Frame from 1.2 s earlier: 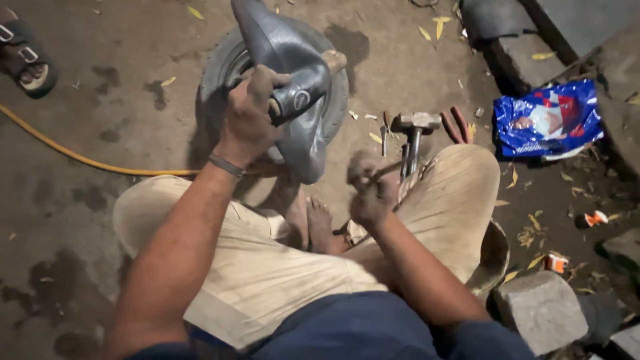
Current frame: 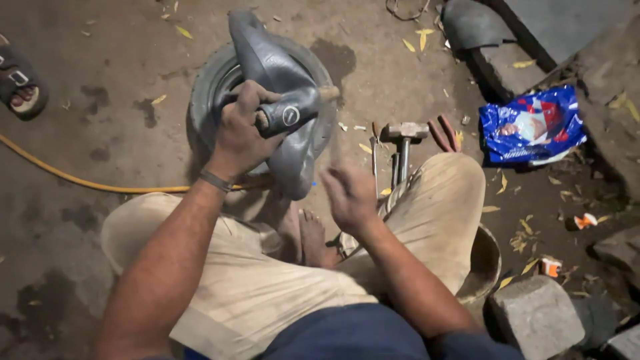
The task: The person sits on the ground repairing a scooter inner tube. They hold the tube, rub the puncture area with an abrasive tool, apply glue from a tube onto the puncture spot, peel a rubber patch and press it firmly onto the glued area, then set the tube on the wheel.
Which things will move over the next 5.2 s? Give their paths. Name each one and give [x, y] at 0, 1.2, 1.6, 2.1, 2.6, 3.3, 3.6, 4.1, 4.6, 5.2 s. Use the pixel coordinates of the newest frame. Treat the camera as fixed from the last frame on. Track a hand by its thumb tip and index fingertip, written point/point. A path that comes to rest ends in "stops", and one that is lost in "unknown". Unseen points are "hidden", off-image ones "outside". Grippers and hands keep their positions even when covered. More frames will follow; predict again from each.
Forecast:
flat metal rod tool: [330, 165] hidden [333, 162] [325, 156] [308, 144] [312, 152] [314, 155] [357, 172] [406, 191] [308, 143]
left hand: [290, 128]/[273, 95] [294, 134]/[276, 103] [291, 133]/[274, 101] [295, 136]/[260, 113] [298, 139]/[263, 114] [297, 139]/[270, 110] [293, 140]/[268, 108] [291, 140]/[271, 104] [289, 138]/[276, 103] [283, 139]/[269, 105]
right hand: [332, 181]/[330, 176] [331, 179]/[330, 173] [332, 175]/[335, 174] [330, 174]/[335, 172] [324, 176]/[331, 176] [332, 180]/[329, 171] [331, 176]/[336, 176] [329, 176]/[330, 171] [343, 175]/[342, 165] [327, 176]/[334, 178]

